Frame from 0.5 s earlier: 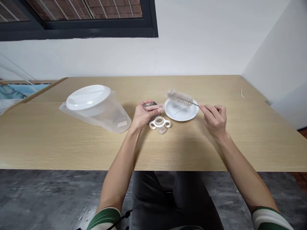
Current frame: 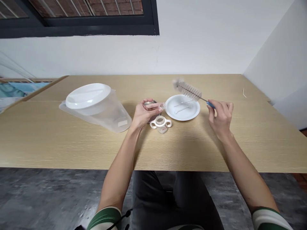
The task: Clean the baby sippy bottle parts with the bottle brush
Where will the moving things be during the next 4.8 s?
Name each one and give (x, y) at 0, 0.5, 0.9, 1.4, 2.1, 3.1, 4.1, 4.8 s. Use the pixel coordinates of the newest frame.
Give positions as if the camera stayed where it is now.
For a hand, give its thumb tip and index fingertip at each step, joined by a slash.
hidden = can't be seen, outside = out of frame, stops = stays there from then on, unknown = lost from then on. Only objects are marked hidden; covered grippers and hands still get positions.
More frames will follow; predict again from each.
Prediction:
bottle brush with blue handle: (197, 96) (213, 103) (202, 111) (201, 114) (202, 117) stops
thin wire straw brush: (185, 102) (185, 102) (185, 102) (185, 102) (185, 102) (190, 100) (234, 83) (236, 82)
clear silicone nipple: (162, 107) (160, 105) (158, 104) (151, 113) stops
left hand: (163, 110)/(152, 101) (162, 108)/(155, 98) (161, 108)/(156, 99) (154, 113)/(150, 107) (147, 103)/(146, 111) (149, 102)/(149, 109) (185, 104)/(184, 103) (185, 104)/(184, 104)
right hand: (210, 107)/(207, 101) (215, 112)/(217, 111) (203, 120)/(205, 120) (201, 122)/(203, 122) (205, 109)/(207, 113) (206, 94)/(205, 95) (236, 97)/(234, 98) (236, 96)/(234, 97)

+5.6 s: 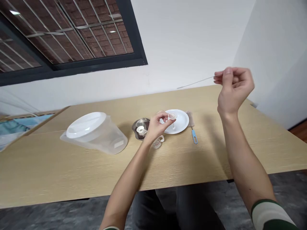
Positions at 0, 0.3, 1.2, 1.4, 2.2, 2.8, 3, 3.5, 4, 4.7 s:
thin wire straw brush: (199, 81) (188, 86) (167, 108) (166, 111) (164, 119) (165, 119) (163, 120) (166, 119) (171, 115) (172, 109)
clear straw with weighted ball: (173, 121) (171, 124) (169, 129) (170, 129) (167, 128) (166, 129) (166, 130) (169, 128) (172, 129) (172, 130)
left hand: (175, 120)/(171, 120) (172, 123)/(171, 123) (171, 128)/(172, 127) (172, 129)/(172, 129) (170, 127)/(170, 127) (168, 125)/(167, 127) (166, 124)/(166, 126) (170, 126)/(169, 128) (173, 129)/(173, 129) (173, 129)/(174, 129)
right hand: (230, 69)/(227, 74) (224, 57)/(218, 61) (180, 84)/(179, 86) (172, 90)/(173, 92) (158, 105)/(161, 107) (161, 108)/(162, 111) (162, 113)/(162, 116) (161, 106)/(162, 110) (166, 97)/(167, 100) (182, 80)/(187, 86)

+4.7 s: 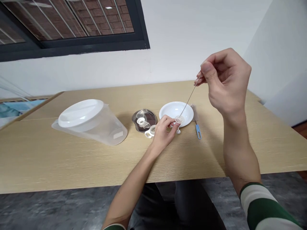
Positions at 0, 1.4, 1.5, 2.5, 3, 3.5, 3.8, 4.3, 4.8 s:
thin wire straw brush: (189, 98) (171, 113) (171, 112) (188, 98) (189, 98) (188, 101) (186, 101) (180, 106) (174, 112)
clear straw with weighted ball: (178, 124) (172, 124) (172, 124) (179, 122) (177, 121) (177, 123) (178, 123) (177, 122) (175, 124)
left hand: (179, 123)/(179, 122) (173, 118)/(172, 118) (173, 118)/(172, 118) (178, 123)/(179, 123) (177, 122)/(177, 122) (178, 122)/(178, 122) (179, 123)/(179, 122) (178, 122)/(178, 122) (175, 121)/(175, 120)
right hand: (204, 61)/(206, 71) (170, 105)/(170, 108) (170, 107)/(171, 109) (203, 61)/(206, 69) (203, 62)/(205, 69) (199, 67)/(198, 72) (196, 68)/(197, 73) (180, 84)/(184, 88) (172, 101)/(173, 103)

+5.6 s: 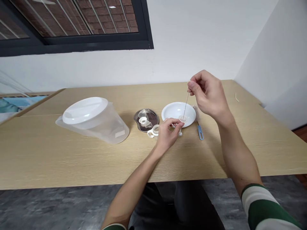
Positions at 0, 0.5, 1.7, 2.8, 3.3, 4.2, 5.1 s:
thin wire straw brush: (186, 106) (194, 99) (187, 104) (189, 102) (189, 104) (178, 110) (184, 107)
clear straw with weighted ball: (181, 125) (181, 123) (179, 123) (180, 123) (180, 123) (176, 120) (180, 124)
left hand: (182, 123)/(182, 123) (181, 123)/(181, 122) (180, 122)/(180, 120) (180, 122)/(181, 120) (180, 123)/(181, 120) (177, 120)/(178, 118) (182, 123)/(182, 123)
right hand: (187, 81)/(191, 87) (206, 69)/(208, 76) (195, 79)/(196, 82) (199, 77)/(198, 82) (201, 77)/(200, 80) (177, 94)/(180, 97) (186, 83)/(191, 88)

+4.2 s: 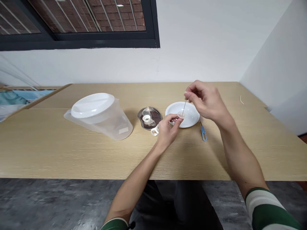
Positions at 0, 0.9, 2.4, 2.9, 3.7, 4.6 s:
thin wire straw brush: (184, 109) (188, 106) (205, 92) (185, 97) (191, 112) (187, 116)
clear straw with weighted ball: (180, 119) (185, 123) (150, 118) (150, 118) hidden hidden
left hand: (182, 120)/(182, 117) (187, 123)/(186, 122) (149, 112)/(148, 114) (147, 113)/(144, 117) (147, 109)/(149, 117) (148, 105)/(155, 113)
right hand: (184, 93)/(186, 96) (195, 82)/(198, 87) (232, 62)/(233, 68) (195, 80)/(198, 83) (201, 105)/(203, 107) (198, 131)/(205, 135)

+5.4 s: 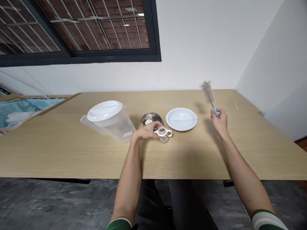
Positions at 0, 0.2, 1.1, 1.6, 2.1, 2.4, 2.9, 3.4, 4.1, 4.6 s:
bottle brush with blue handle: (211, 102) (207, 100) (185, 118) (186, 121) (186, 122) (184, 123) (185, 123) (184, 124) (182, 120) (186, 123)
sippy bottle with white handles: (163, 134) (163, 134) (158, 121) (159, 120) (161, 122) (161, 122) (161, 123) (160, 123) (160, 124) (163, 127)
left hand: (162, 141)/(163, 129) (162, 140)/(163, 129) (163, 124)/(159, 116) (166, 125)/(163, 116) (165, 125)/(165, 117) (165, 125)/(166, 117) (165, 126)/(167, 119) (165, 126)/(166, 118) (167, 129)/(167, 117) (169, 134)/(171, 122)
right hand: (211, 109)/(213, 112) (212, 107)/(211, 112) (198, 124)/(195, 121) (201, 126)/(197, 123) (201, 127)/(197, 124) (202, 127)/(200, 130) (201, 127)/(197, 124) (200, 129)/(196, 125) (201, 123)/(201, 116) (206, 117)/(206, 122)

